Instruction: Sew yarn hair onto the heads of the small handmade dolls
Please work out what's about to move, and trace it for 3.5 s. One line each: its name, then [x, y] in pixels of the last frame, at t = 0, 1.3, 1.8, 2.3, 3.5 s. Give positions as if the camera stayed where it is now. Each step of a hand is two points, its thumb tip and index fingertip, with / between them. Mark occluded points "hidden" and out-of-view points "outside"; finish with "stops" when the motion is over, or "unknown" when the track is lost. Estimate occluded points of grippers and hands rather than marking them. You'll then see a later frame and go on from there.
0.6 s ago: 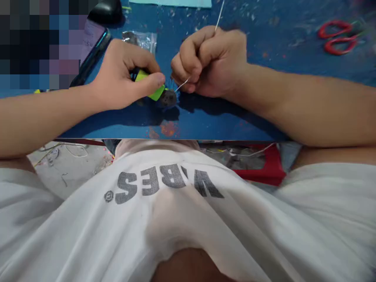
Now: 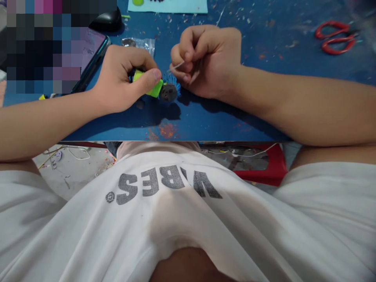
green doll with blue hair and dark head: [155, 86] [146, 30] [145, 35] [155, 42] [158, 48]
thin white string: [215, 28] [253, 31] stops
left hand: [158, 68]/[155, 80] [146, 53]/[141, 21] [143, 56]/[140, 28] unknown
right hand: [191, 63]/[188, 58] [155, 39]/[160, 76] [146, 63]/[157, 83] [142, 79]/[158, 85] [148, 85]/[163, 88]

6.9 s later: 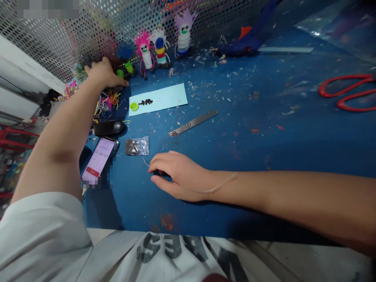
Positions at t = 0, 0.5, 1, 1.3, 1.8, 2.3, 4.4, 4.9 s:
green doll with gray hair: [116, 69] [112, 69] [101, 143] [162, 211] [175, 199] stops
small clear plastic bag: [137, 146] [137, 146] [137, 146] [137, 146] [145, 140] [145, 143] [148, 136] [153, 143]
dark gray clay lump: [131, 146] [131, 146] [131, 146] [134, 146] [139, 146] [144, 146] [147, 139] [152, 144]
thin white string: [211, 190] [212, 198] [202, 177] [198, 167] [191, 154] hidden hidden hidden
right hand: [151, 176]/[148, 177] [149, 172]/[148, 172] [156, 145]/[158, 145] [173, 121]/[163, 124] [175, 111]/[167, 110] [150, 150]/[154, 145] [155, 134]/[155, 127] [150, 146]/[159, 137]

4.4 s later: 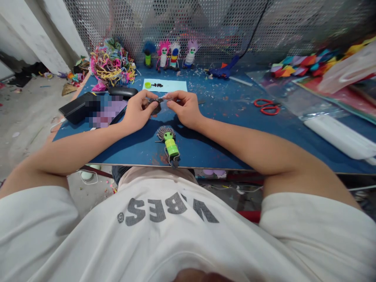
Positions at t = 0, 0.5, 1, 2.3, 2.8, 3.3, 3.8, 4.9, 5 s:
small clear plastic bag: [157, 103] [160, 108] [155, 104] [157, 104] [157, 105] [160, 98] [161, 109] [162, 116] [162, 114]
dark gray clay lump: [154, 107] [157, 112] [152, 108] [152, 109] [151, 109] [155, 100] hidden hidden hidden
left hand: [157, 104]/[158, 100] [153, 105]/[153, 109] [155, 99]/[152, 103] [153, 96]/[150, 100] [151, 98]/[150, 100] [158, 99]/[147, 102] [158, 114]/[155, 115] [157, 114]/[155, 118] [157, 114]/[155, 118]
right hand: [164, 102]/[163, 100] [158, 109]/[163, 109] [160, 113]/[154, 103] [178, 89]/[167, 96] [165, 100]/[164, 101] [166, 98]/[161, 101] [158, 112]/[159, 107] [161, 115]/[161, 117] [161, 116]/[162, 118]

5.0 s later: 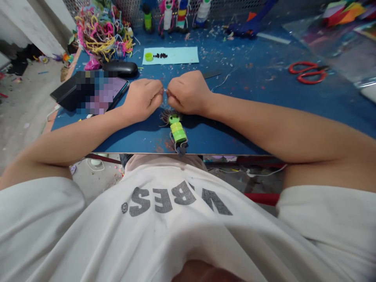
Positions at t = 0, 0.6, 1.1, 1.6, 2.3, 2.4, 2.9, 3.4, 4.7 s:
small clear plastic bag: [165, 93] [164, 82] [162, 71] [164, 77] [165, 79] [164, 81] [165, 79] [166, 79] [167, 75]
dark gray clay lump: hidden [162, 75] [161, 62] [164, 78] [165, 82] [162, 83] [165, 81] [167, 81] [167, 78]
left hand: [158, 94]/[157, 99] [163, 87]/[163, 90] [156, 79]/[161, 67] [158, 83]/[166, 86] [161, 84]/[162, 89] [161, 86]/[161, 92] [165, 74]/[159, 84] [165, 75]/[160, 84] [165, 71]/[163, 81]
right hand: [164, 96]/[165, 98] [164, 92]/[165, 93] [161, 79]/[162, 84] [160, 75]/[169, 74] [162, 73]/[161, 74] [163, 75]/[160, 77] [162, 73]/[165, 78] [160, 77]/[181, 51] [153, 79]/[164, 61]

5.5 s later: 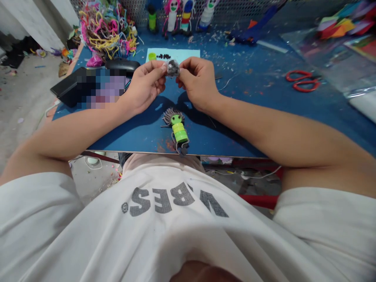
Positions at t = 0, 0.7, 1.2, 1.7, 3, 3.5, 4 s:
small clear plastic bag: [172, 69] [173, 77] [176, 87] [174, 90] [166, 72] [175, 90] [184, 90]
dark gray clay lump: [173, 70] [173, 80] [178, 91] [174, 95] [170, 76] [177, 95] [191, 94]
left hand: [168, 64]/[160, 70] [171, 73]/[168, 78] [169, 92]/[165, 89] [174, 88]/[168, 87] [166, 72]/[156, 71] [170, 90]/[167, 89] [160, 105]/[173, 96]
right hand: [167, 69]/[177, 76] [168, 71]/[178, 78] [160, 84]/[172, 84] [169, 76]/[174, 84] [176, 81]/[172, 69] [165, 75]/[170, 82] [166, 83]/[171, 86]

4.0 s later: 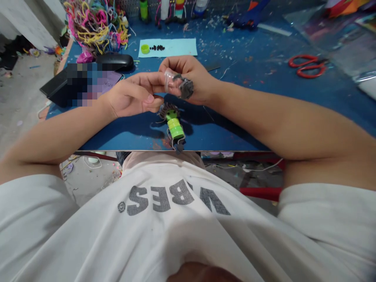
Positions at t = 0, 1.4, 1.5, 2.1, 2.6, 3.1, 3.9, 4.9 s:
small clear plastic bag: [177, 84] [179, 71] [175, 62] [172, 74] [170, 64] [162, 58] [147, 57] [147, 78]
dark gray clay lump: [186, 88] [187, 70] [182, 60] [185, 71] [179, 63] [172, 57] [174, 64] [173, 72]
thin white string: [224, 73] [205, 110] [205, 108] [206, 115] [207, 112] [225, 72] stops
left hand: [154, 101]/[167, 91] [162, 107]/[173, 80] [160, 102]/[171, 71] [159, 112]/[174, 83] [163, 98]/[173, 73] [160, 102]/[169, 74] [152, 66]/[138, 65] [141, 50]/[143, 71]
right hand: [157, 77]/[165, 80] [204, 0]/[188, 45] [213, 20]/[191, 41] [172, 76]/[168, 71] [189, 48]/[179, 57] [176, 53]/[174, 47] [173, 60]/[177, 53] [162, 74]/[168, 68]

